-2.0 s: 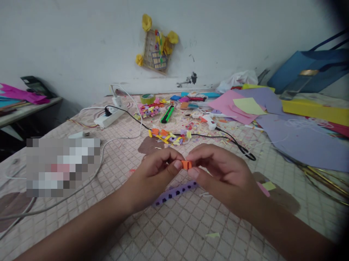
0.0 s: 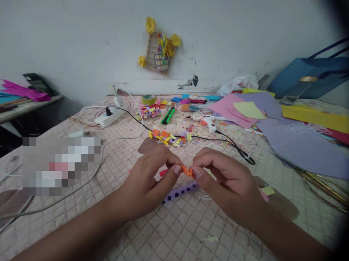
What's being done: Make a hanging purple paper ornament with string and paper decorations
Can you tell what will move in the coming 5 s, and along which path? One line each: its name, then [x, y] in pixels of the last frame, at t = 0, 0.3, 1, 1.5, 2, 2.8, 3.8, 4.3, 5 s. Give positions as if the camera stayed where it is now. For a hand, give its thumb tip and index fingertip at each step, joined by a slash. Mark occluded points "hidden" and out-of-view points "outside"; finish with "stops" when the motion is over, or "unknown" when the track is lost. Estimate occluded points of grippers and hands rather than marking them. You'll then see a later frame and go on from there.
small orange paper piece: [187, 171] [187, 171] [187, 164] [190, 164] [193, 164] [187, 167] [184, 171] [184, 168] [185, 166]
left hand: [180, 168]/[182, 174] [174, 168]/[177, 171] [174, 175]/[176, 180] [175, 174]/[178, 176] [179, 173]/[185, 175] [180, 168]/[182, 172] [180, 172]/[181, 178] [182, 168]/[182, 175] [180, 175]/[181, 183]
right hand: [192, 170]/[192, 178] [195, 171]/[189, 177] [196, 170]/[191, 162] [197, 169]/[194, 163] [197, 170]/[192, 166] [194, 169]/[192, 164] [189, 174]/[185, 179] [190, 171]/[186, 176] [192, 174]/[189, 182]

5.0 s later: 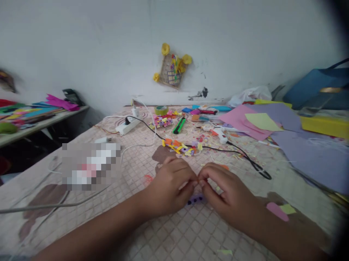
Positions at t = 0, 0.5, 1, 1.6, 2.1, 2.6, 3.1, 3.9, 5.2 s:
left hand: [195, 182]/[196, 190] [195, 175]/[195, 181] [197, 171]/[197, 176] [195, 175]/[194, 181] [198, 173]/[197, 181] [195, 178]/[202, 175] [193, 181]/[201, 168] [194, 179]/[201, 176] [193, 182]/[202, 184]
right hand: [205, 182]/[203, 190] [201, 175]/[197, 177] [204, 173]/[199, 176] [201, 180]/[200, 186] [203, 175]/[200, 181] [204, 172]/[203, 180] [202, 173]/[200, 178] [200, 176]/[196, 177] [210, 178]/[199, 176]

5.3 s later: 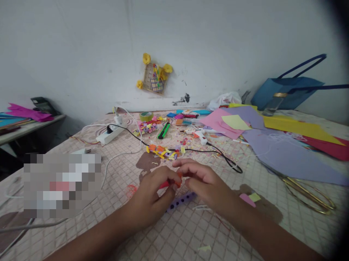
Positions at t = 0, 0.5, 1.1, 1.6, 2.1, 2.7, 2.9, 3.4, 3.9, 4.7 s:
purple paper tube with dark dots: [179, 202] [179, 202] [179, 202] [179, 202] [179, 202] [175, 202] [179, 191] [171, 182] [170, 175] [177, 179]
left hand: [171, 186]/[180, 187] [174, 184]/[180, 186] [172, 183]/[181, 187] [172, 184]/[180, 185] [172, 185]/[179, 186] [168, 181]/[179, 182] [170, 181]/[178, 180] [170, 179]/[176, 179] [172, 180]/[175, 172] [174, 180]/[177, 174]
right hand: [186, 182]/[176, 182] [184, 186]/[171, 178] [183, 186]/[168, 179] [183, 186]/[171, 182] [187, 178]/[174, 172] [193, 197]/[190, 197] [189, 192]/[186, 190] [185, 184]/[181, 182] [184, 180]/[182, 179] [182, 184]/[174, 181]

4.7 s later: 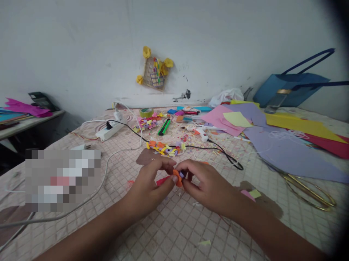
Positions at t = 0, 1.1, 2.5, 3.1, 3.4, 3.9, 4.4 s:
small orange paper piece: [178, 178] [175, 170] [179, 171] [176, 173] stops
purple paper tube with dark dots: [178, 175] [171, 169] [175, 168] [172, 173] stops
left hand: [175, 177]/[177, 170] [175, 170]/[175, 169] [174, 174]/[183, 162] [179, 177]/[182, 180] [179, 176]/[182, 181] [179, 176]/[182, 182] [177, 177]/[184, 173]
right hand: [183, 180]/[175, 177] [183, 175]/[181, 174] [186, 173]/[185, 178] [184, 174]/[184, 178] [183, 174]/[183, 177] [184, 171]/[184, 167] [183, 173]/[178, 167]

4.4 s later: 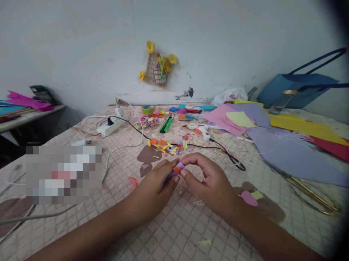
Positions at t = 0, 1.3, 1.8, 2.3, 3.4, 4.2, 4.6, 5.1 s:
left hand: [179, 176]/[186, 171] [179, 175]/[183, 180] [179, 181]/[183, 183] [182, 177]/[184, 183] [179, 172]/[182, 180] [178, 173]/[186, 161] [176, 173]/[184, 159] [177, 174]/[182, 172]
right hand: [185, 171]/[181, 165] [185, 172]/[183, 175] [183, 174]/[182, 178] [184, 172]/[184, 175] [189, 178]/[181, 175] [194, 177]/[183, 174] [209, 160]/[204, 152] [260, 188]/[253, 181]

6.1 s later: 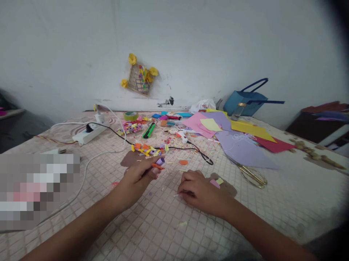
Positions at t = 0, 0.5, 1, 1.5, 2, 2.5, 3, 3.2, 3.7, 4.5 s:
small orange paper piece: [158, 166] [160, 169] [163, 174] [164, 175] [165, 178] [166, 177] [165, 177] [165, 177] [161, 184] [161, 189]
purple paper tube with dark dots: [159, 162] [161, 164] [166, 170] [166, 170] [167, 173] [168, 173] [168, 173] [167, 172] [162, 180] [156, 177]
white string: [179, 194] [176, 187] [171, 174] [170, 174] [170, 177] [170, 178] [171, 177] [171, 176] [175, 174] [176, 174]
left hand: [158, 169]/[163, 169] [160, 172]/[165, 163] [163, 177]/[171, 168] [164, 178]/[171, 170] [166, 180]/[173, 170] [164, 180]/[172, 169] [164, 181]/[172, 170] [164, 180]/[171, 170] [156, 183]/[164, 175] [152, 180]/[161, 169]
right hand: [182, 195]/[179, 198] [181, 186]/[180, 190] [175, 174]/[173, 179] [174, 176]/[172, 176] [174, 178]/[173, 179] [176, 181]/[174, 185] [174, 182]/[171, 180] [177, 179]/[172, 177] [181, 177]/[176, 176] [182, 177]/[178, 176]

